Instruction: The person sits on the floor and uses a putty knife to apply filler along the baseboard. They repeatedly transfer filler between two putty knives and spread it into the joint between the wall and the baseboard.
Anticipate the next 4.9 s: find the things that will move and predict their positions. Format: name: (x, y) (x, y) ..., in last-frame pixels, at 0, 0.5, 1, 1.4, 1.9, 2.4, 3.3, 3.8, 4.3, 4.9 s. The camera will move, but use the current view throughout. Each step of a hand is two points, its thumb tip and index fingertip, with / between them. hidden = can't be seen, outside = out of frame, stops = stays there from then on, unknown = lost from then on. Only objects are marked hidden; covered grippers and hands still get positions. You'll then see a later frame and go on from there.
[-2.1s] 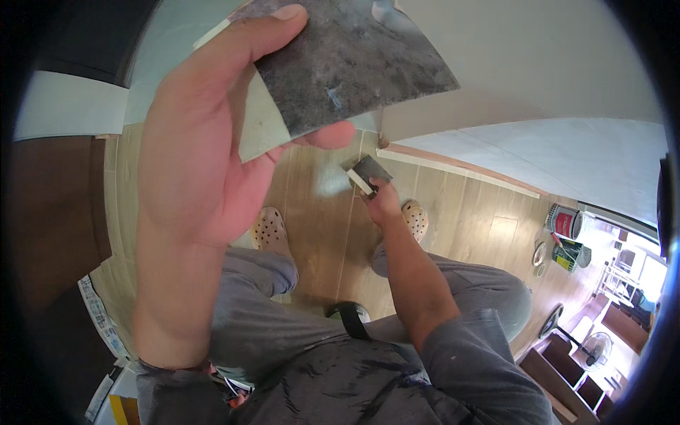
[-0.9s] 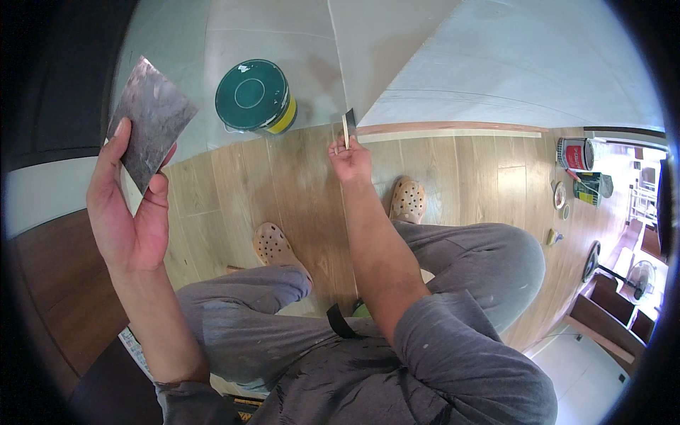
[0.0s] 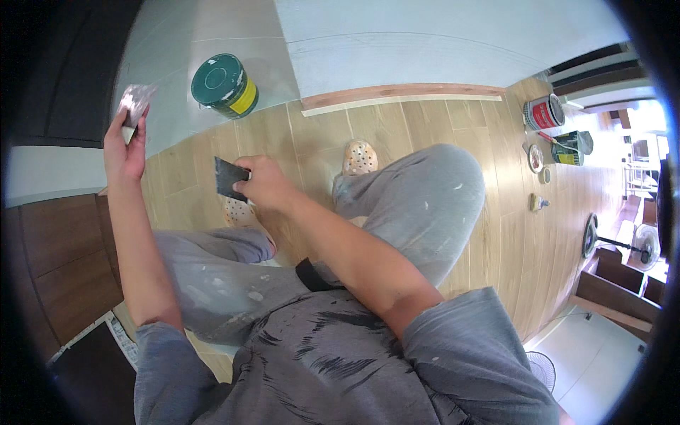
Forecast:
mottled steel putty knife with cream grip: (135, 106) (186, 198) (167, 208) (128, 229) (119, 229) (104, 291) (126, 226) (186, 234) (194, 233) (229, 265)
steel putty knife with cream grip: (232, 178) (242, 165) (214, 187) (247, 148) (275, 214) (245, 249) (263, 185) (272, 188) (299, 150) (365, 147)
left hand: (125, 111)/(131, 105) (173, 202)/(183, 193) (153, 210)/(159, 200) (113, 226)/(122, 184) (98, 234)/(114, 182) (87, 283)/(89, 228) (114, 251)/(103, 212) (190, 256)/(168, 205) (183, 247)/(188, 215) (193, 254)/(228, 230)
right hand: (239, 188)/(239, 172) (249, 179)/(236, 139) (233, 213)/(198, 183) (243, 139)/(237, 123) (269, 181)/(237, 184) (224, 233)/(229, 225) (278, 186)/(261, 124) (279, 198)/(254, 129) (308, 170)/(308, 93) (337, 143)/(310, 134)

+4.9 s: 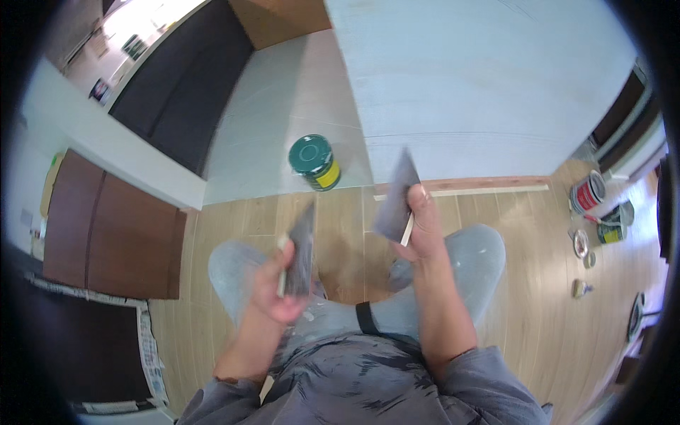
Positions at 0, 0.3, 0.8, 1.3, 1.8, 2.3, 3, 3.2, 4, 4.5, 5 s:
mottled steel putty knife with cream grip: (299, 251) (313, 245) (310, 261) (367, 285) (331, 269) (323, 263) (305, 238) (322, 235) (308, 212) (316, 236) (305, 234)
steel putty knife with cream grip: (398, 200) (394, 300) (326, 217) (394, 260) (372, 292) (339, 233) (323, 203) (339, 196) (406, 188) (379, 181) (419, 167)
left hand: (280, 234)/(306, 231) (326, 241)/(339, 253) (330, 237)/(342, 247) (355, 260)/(369, 258) (318, 253)/(325, 244) (300, 258)/(320, 252) (277, 235)/(293, 227) (292, 235)/(311, 224) (314, 226)/(306, 207) (326, 242)/(322, 216) (290, 232)/(287, 210)
right hand: (380, 192)/(368, 189) (401, 298)/(386, 274) (348, 251)/(323, 220) (398, 229)/(390, 231) (373, 265)/(367, 265) (341, 268)/(337, 245) (515, 373)/(494, 405) (487, 239)/(467, 222) (407, 202)/(407, 190) (379, 193)/(377, 185) (428, 172)/(428, 163)

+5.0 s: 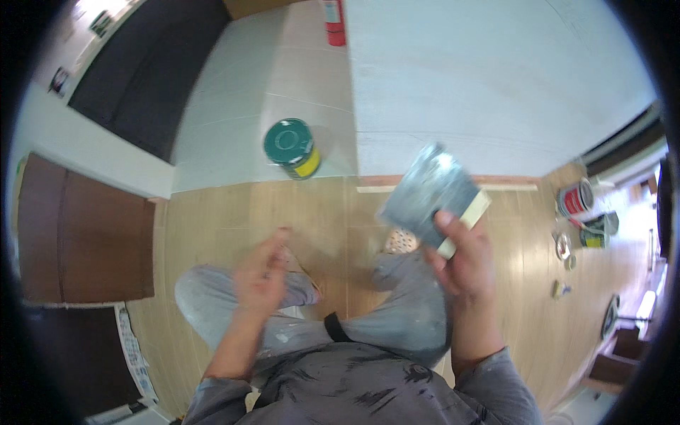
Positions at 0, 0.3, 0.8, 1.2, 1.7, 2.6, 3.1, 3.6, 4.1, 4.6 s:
mottled steel putty knife with cream grip: (289, 260) (155, 247) (138, 293) (138, 290) (140, 292) (142, 297) (139, 291) (138, 292) (137, 288) (140, 286)
steel putty knife with cream grip: (433, 200) (478, 193) (433, 197) (432, 193) (430, 189) (413, 193) (424, 188) (408, 194) (434, 192) (434, 185)
left hand: (271, 257)/(267, 233) (159, 256)/(148, 247) (143, 296)/(131, 292) (143, 295)/(132, 291) (146, 298)/(136, 292) (145, 301)/(133, 295) (143, 298)/(135, 292) (140, 296)/(128, 292) (142, 291)/(130, 286) (143, 292)/(135, 286)
right hand: (446, 210)/(443, 193) (472, 201)/(471, 199) (427, 199)/(425, 199) (425, 193)/(424, 195) (421, 190)/(430, 188) (408, 196)/(418, 191) (417, 186)/(433, 183) (405, 198)/(416, 190) (433, 191)/(432, 191) (441, 183)/(439, 183)

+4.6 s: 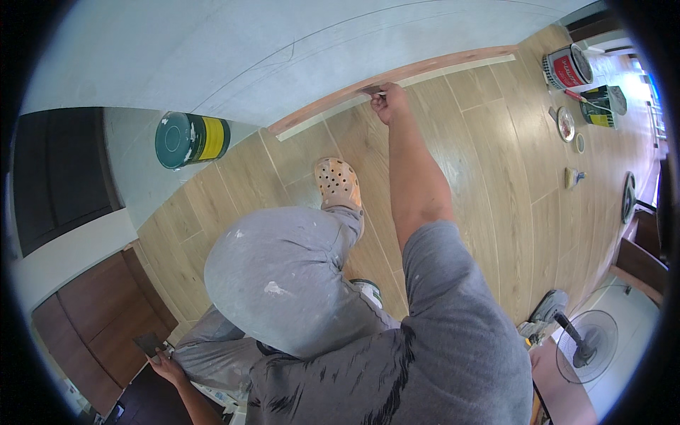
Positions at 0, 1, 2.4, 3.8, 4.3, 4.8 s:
mottled steel putty knife with cream grip: (151, 344) (121, 294) (510, 416) (589, 304) (583, 351) (558, 366)
steel putty knife with cream grip: (373, 90) (147, 290) (491, 395) (603, 353) (556, 355) (525, 367)
left hand: (155, 348)/(148, 346) (114, 315)/(114, 292) (537, 423)/(568, 360) (594, 325)/(604, 256) (593, 364)/(610, 303) (578, 359)/(581, 341)
right hand: (382, 85)/(379, 86) (215, 364)/(180, 208) (504, 397)/(516, 360) (600, 362)/(630, 335) (576, 350)/(583, 323) (561, 356)/(563, 318)

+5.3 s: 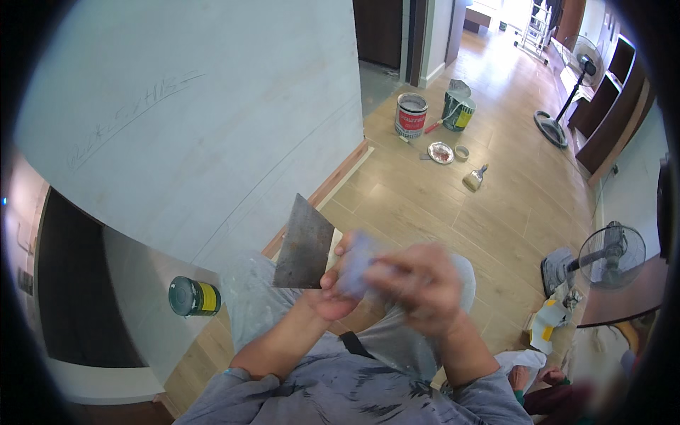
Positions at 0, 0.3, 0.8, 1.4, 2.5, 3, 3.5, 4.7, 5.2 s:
mottled steel putty knife with cream grip: (305, 246) (330, 270) (369, 250) (365, 264) (258, 255) (255, 240) (220, 240) (270, 97) (283, 118)
steel putty knife with cream grip: (358, 266) (397, 203) (420, 295) (454, 230) (259, 216) (257, 197) (225, 191) (275, 104) (293, 126)
left hand: (337, 245)/(339, 248) (335, 254)/(350, 272) (358, 233)/(378, 239) (355, 258)/(352, 246) (226, 266)/(246, 248) (215, 249)/(233, 231) (196, 252)/(210, 237) (270, 71)/(274, 76) (281, 93)/(273, 97)
right hand: (391, 286)/(377, 271) (399, 228)/(395, 187) (423, 263)/(416, 245) (465, 232)/(463, 208) outside unknown

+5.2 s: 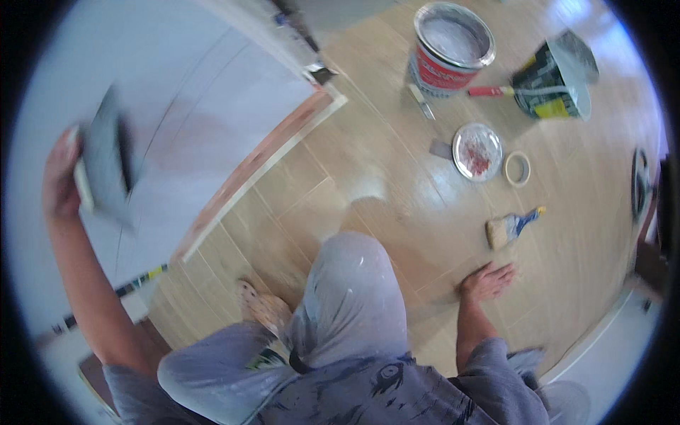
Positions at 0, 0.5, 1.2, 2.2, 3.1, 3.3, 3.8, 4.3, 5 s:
mottled steel putty knife with cream grip: (101, 165) (74, 277) (125, 257) (169, 267) (233, 231) (302, 227) (243, 230) (275, 253) (161, 258)
steel putty knife with cream grip: (125, 154) (80, 230) hidden (174, 246) (243, 194) (280, 174) (354, 191) (325, 238) (490, 124)
open filler can with red label: (449, 51) (449, 51) (449, 51) (450, 50) (423, 112) stops
left hand: (73, 140)/(82, 128) (39, 282)/(52, 260) unknown
right hand: (493, 263)/(513, 265) (493, 246)/(514, 249) (493, 244)/(515, 248) (521, 20)/(493, 13) (515, 86)/(482, 84) (464, 160)/(419, 140) (350, 194)/(363, 141) (318, 235)/(322, 205) (491, 136)/(496, 117)

